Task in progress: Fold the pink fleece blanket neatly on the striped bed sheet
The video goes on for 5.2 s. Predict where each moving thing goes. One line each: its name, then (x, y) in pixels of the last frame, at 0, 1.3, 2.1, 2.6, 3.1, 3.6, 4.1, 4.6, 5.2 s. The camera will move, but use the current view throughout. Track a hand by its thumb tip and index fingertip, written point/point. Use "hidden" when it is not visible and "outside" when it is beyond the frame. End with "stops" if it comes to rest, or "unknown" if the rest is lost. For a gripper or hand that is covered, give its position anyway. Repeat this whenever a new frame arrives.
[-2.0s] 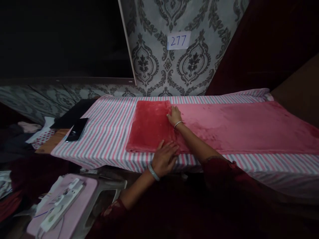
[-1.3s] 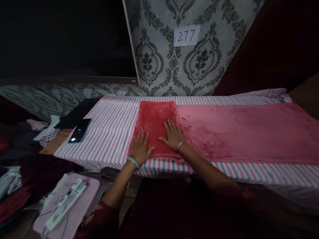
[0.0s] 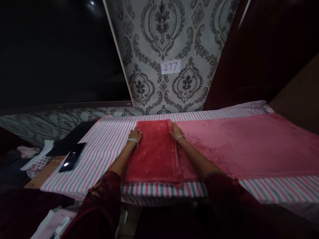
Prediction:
pink fleece blanket: (219, 149) (218, 148) (221, 148) (224, 149) (225, 150) (230, 153) (226, 150) (219, 149) (217, 150)
left hand: (141, 132)/(136, 127) (150, 127)/(148, 123) (145, 133)/(145, 128) (148, 140)/(146, 132) (156, 159)/(151, 146) (160, 169)/(157, 154) (158, 172)/(161, 159) (154, 169)/(160, 162) (149, 128)/(146, 123)
right hand: (170, 130)/(171, 122) (158, 130)/(162, 124) (159, 132)/(165, 126) (154, 149)/(155, 138) (166, 159)/(168, 147) (172, 168)/(170, 156) (164, 164)/(162, 152) (164, 139)/(162, 133) (169, 119)/(170, 116)

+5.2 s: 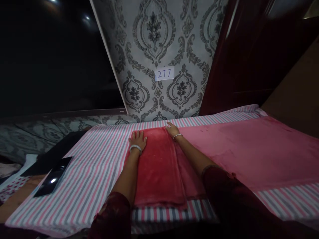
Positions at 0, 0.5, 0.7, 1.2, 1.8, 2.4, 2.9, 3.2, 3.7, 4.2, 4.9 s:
pink fleece blanket: (219, 158) (215, 160) (215, 159) (216, 159) (219, 158) (220, 157) (202, 162) (187, 163) (174, 166) (148, 158) (157, 166)
left hand: (145, 137)/(142, 131) (146, 137)/(143, 132) (147, 137)/(143, 132) (147, 137)/(142, 132) (148, 137)/(143, 132) (136, 141)/(130, 139) (127, 183)/(131, 172) (125, 189)/(130, 179) (131, 197)/(127, 181) (58, 188)/(49, 177) unknown
right hand: (166, 126)/(166, 123) (169, 130)/(168, 129) (164, 129)/(166, 124) (157, 135)/(162, 129) (157, 140)/(162, 130) (157, 156)/(160, 144) (154, 136)/(152, 128) (154, 138)/(154, 135) (157, 132)/(158, 132) (129, 115)/(132, 111) (118, 135)/(124, 137)

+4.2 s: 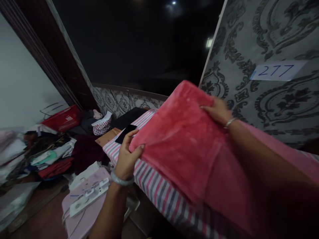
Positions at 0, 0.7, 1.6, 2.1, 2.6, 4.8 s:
pink fleece blanket: (219, 163) (203, 171) (217, 172) (222, 176) (221, 173) (227, 162)
right hand: (200, 106)/(202, 103) (172, 121)/(176, 125) (189, 123)/(187, 123) (192, 126)/(190, 123) (175, 130)/(183, 123) outside

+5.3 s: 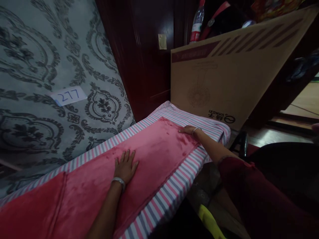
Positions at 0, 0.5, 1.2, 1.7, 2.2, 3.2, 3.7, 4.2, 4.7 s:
pink fleece blanket: (112, 181) (107, 182) (74, 224) (85, 216) (78, 223) (79, 221) (80, 223) (77, 225) (76, 221)
right hand: (177, 130)/(181, 132) (174, 126)/(174, 129) (139, 198)/(122, 188) (120, 222)/(102, 216) outside/(97, 231) (140, 150)/(133, 145) (128, 152)/(126, 147) (126, 152)/(125, 146) (135, 173)/(132, 162)

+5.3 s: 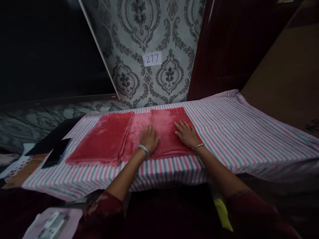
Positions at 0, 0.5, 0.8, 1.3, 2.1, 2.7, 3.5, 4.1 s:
pink fleece blanket: (137, 135) (138, 136) (141, 136) (144, 137) (145, 136) stops
left hand: (159, 135)/(155, 126) (168, 146)/(164, 135) (164, 148)/(162, 139) (127, 134)/(124, 130) (132, 129)/(130, 124) (139, 121)/(137, 118) (134, 145)/(138, 136) (140, 114)/(138, 111)
right hand: (175, 131)/(174, 123) (174, 143)/(171, 134) stops

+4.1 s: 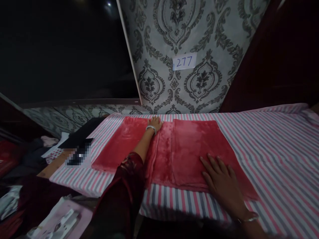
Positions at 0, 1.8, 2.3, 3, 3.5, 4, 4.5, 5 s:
pink fleece blanket: (167, 151) (173, 155) (173, 157) (175, 153) (176, 148) (174, 151) (172, 155) (173, 155)
right hand: (205, 171)/(200, 157) (146, 140)/(149, 132) (145, 140)/(148, 131) (145, 139)/(149, 131) (137, 155)/(142, 141) (148, 167)/(148, 155) (155, 174)/(151, 160) (153, 175)/(149, 159)

